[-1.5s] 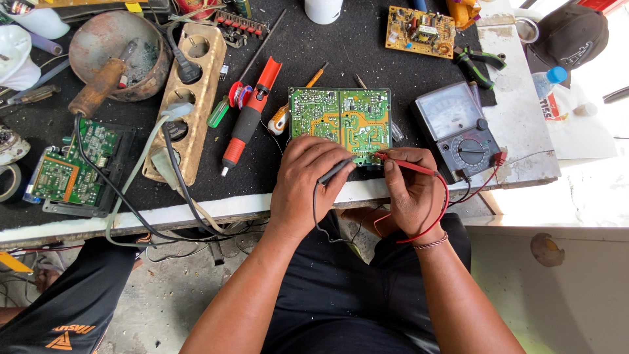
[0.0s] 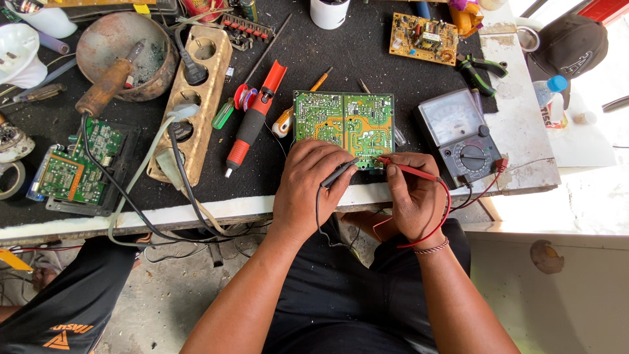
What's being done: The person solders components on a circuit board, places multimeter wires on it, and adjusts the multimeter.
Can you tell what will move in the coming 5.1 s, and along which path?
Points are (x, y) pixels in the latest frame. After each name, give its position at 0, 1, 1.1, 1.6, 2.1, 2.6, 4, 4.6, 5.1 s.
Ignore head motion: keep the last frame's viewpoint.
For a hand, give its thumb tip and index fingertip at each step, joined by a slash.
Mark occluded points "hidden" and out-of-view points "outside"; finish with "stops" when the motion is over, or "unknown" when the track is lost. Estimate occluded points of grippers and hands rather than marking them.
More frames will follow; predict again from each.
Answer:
right hand: (395, 165)/(397, 160) (395, 164)/(397, 159) (396, 164)/(398, 159) (395, 164)/(397, 159) (394, 164)/(396, 159) (393, 165)/(394, 158) (381, 169)/(384, 164) (389, 165)/(392, 160) (389, 166)/(392, 161)

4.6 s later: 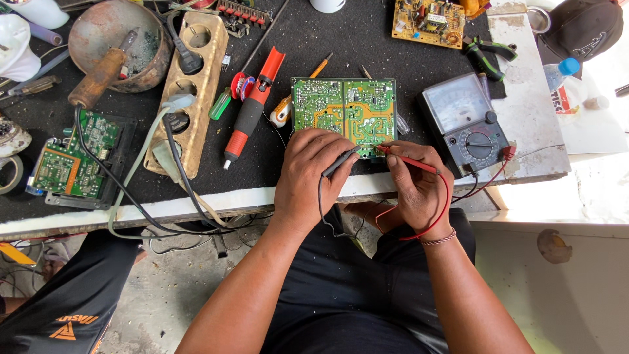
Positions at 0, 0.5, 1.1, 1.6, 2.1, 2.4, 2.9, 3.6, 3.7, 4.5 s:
black multimeter probe: (340, 162) (340, 162) (339, 161) (339, 162) (340, 161) (325, 158) (332, 143) stops
left hand: (357, 154)/(353, 146) (358, 154)/(353, 146) (357, 152)/(352, 144) (357, 152)/(352, 143) (358, 155)/(352, 146) (343, 149)/(341, 138) (348, 139)/(351, 127) stops

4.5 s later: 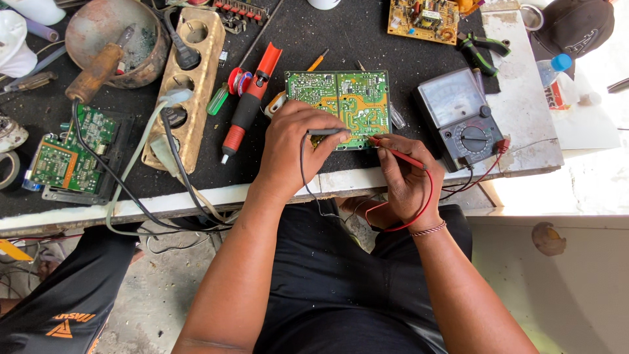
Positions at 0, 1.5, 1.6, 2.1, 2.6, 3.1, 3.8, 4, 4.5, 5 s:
black multimeter probe: (327, 132) (322, 136) (322, 135) (325, 138) (324, 138) (311, 131) (318, 133) stops
red multimeter probe: (398, 153) (399, 154) (398, 154) (398, 155) (397, 153) (406, 149) (387, 122) (390, 120) stops
left hand: (346, 132)/(346, 124) (339, 131)/(342, 117) (339, 128)/(340, 114) (343, 132)/(346, 121) (342, 131)/(345, 123) (327, 116)/(330, 90) stops
right hand: (380, 149)/(382, 143) (381, 148)/(383, 142) (381, 148)/(383, 142) (381, 149)/(383, 143) (381, 149)/(383, 143) (387, 147)/(390, 140) (368, 119)/(374, 114) stops

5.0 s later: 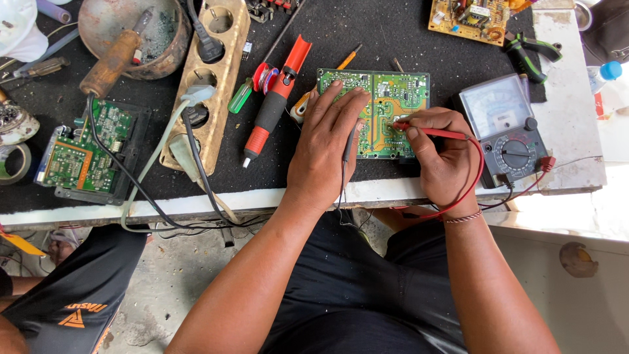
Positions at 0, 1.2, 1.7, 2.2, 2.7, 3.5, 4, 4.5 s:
red multimeter probe: (432, 131) (438, 135) (445, 135) (447, 135) (443, 129) (431, 128) (424, 132) (423, 129)
right hand: (409, 129)/(414, 123) (414, 134)/(418, 130) (417, 132)/(420, 130) (418, 131)/(421, 131) (421, 126)/(423, 121) (422, 120)/(419, 111) (399, 129)/(407, 117) (402, 121)/(407, 109)

